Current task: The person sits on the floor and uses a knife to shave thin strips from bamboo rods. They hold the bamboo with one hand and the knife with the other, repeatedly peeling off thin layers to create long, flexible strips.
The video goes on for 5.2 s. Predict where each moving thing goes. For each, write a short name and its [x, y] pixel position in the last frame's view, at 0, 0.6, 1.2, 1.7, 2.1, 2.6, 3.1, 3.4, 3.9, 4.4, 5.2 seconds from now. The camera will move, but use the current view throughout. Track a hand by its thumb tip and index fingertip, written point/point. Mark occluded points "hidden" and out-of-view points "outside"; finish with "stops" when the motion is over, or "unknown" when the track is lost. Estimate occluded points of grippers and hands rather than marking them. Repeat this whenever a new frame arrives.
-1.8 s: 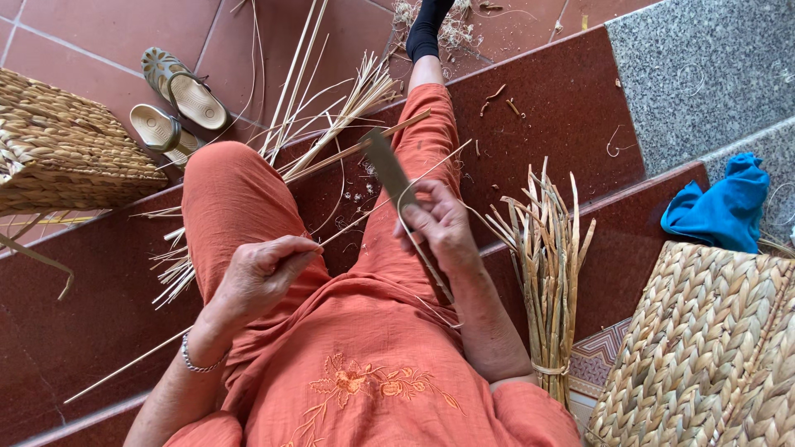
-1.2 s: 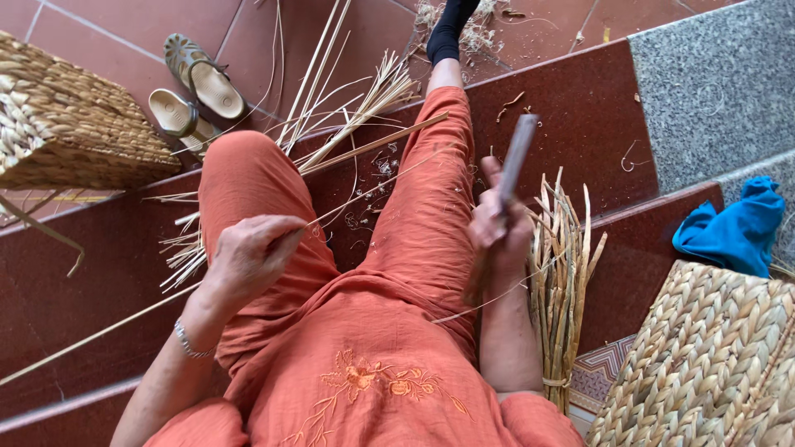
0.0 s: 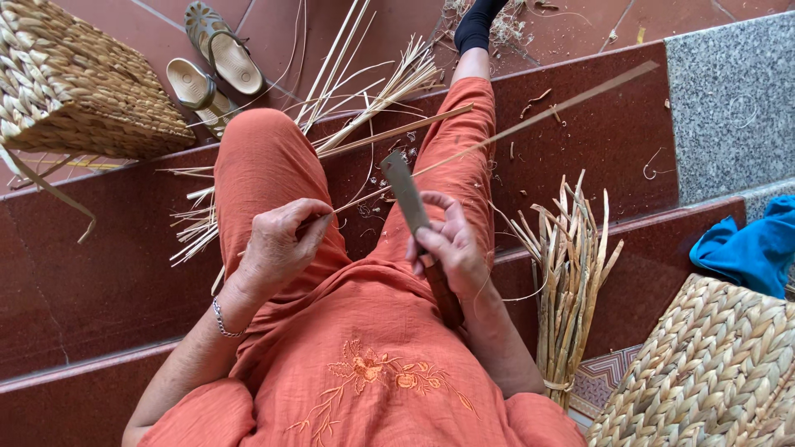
flat-bladed knife with wooden handle: [420, 230] [415, 213] [509, 194] [425, 231] [393, 242] [394, 242] [404, 244] [397, 248] stops
long thin bamboo strip: [441, 163] [452, 175] [317, 103] [125, 179] [160, 234] [210, 219] [225, 216] [228, 217] [225, 217] stops
left hand: [329, 217]/[327, 208] [331, 225]/[331, 216] [278, 186]/[278, 183] [213, 184]/[203, 179] [267, 216]/[269, 210] [348, 213]/[342, 203] [360, 214]/[361, 205] [360, 218]/[361, 212] [361, 219]/[360, 213] [364, 221]/[361, 216] [369, 222]/[365, 219]
right hand: [420, 231]/[423, 194] [416, 228]/[420, 186] [513, 195]/[512, 151] [429, 226]/[417, 177] [398, 229]/[370, 188] [402, 225]/[365, 202] [422, 226]/[377, 201] [415, 234]/[368, 207] [420, 233]/[369, 208] [418, 235]/[369, 211] [411, 234]/[380, 222]

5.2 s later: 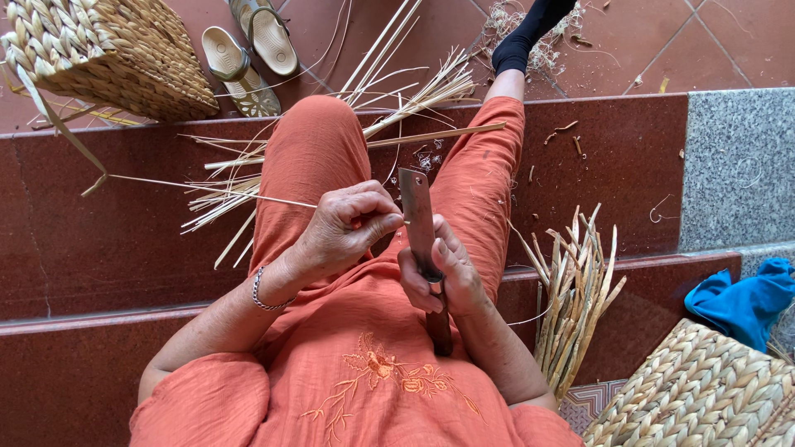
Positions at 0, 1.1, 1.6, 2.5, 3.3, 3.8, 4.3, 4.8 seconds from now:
flat-bladed knife with wooden handle: [425, 253] [428, 252] [429, 253] [424, 252] [443, 258] [433, 261] [437, 257] [441, 259]
long thin bamboo strip: [261, 197] [259, 208] [260, 209] [261, 215] [278, 218] [299, 225] [315, 221] [320, 216]
left hand: [403, 223]/[399, 219] [403, 220]/[397, 217] [394, 223]/[393, 217] [398, 227]/[389, 228] [381, 232]/[375, 229] [395, 239]/[389, 234] [388, 231]/[388, 224] [373, 231]/[368, 227]
right hand: [445, 241]/[414, 224] [451, 231]/[411, 208] [452, 229]/[405, 214] [447, 231]/[403, 218] [474, 245]/[404, 229] [462, 248]/[402, 233] [464, 242]/[416, 220] [463, 254]/[408, 233]

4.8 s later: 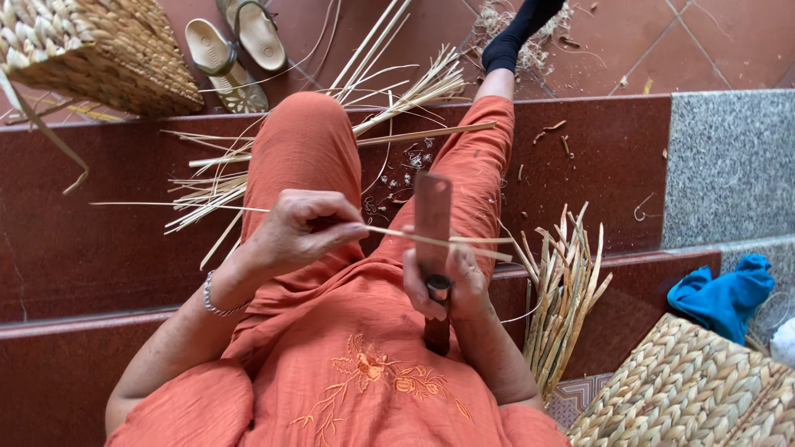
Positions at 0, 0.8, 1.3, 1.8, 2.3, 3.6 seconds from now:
flat-bladed knife with wooden handle: [434, 261] [466, 290] [492, 312] [498, 234] [507, 209] [427, 220]
long thin bamboo strip: [311, 219] [297, 298] [342, 321] [333, 264] [320, 226] [410, 189]
left hand: [365, 233]/[359, 228] [325, 368]/[322, 327] [373, 341]/[344, 326] [345, 268]/[306, 268] [330, 227]/[294, 228] [398, 194]/[382, 190]
right hand: [455, 256]/[400, 235] [446, 444]/[367, 424] [517, 316]/[451, 294] [536, 225]/[478, 198] [537, 189]/[492, 168] [454, 200]/[411, 190]

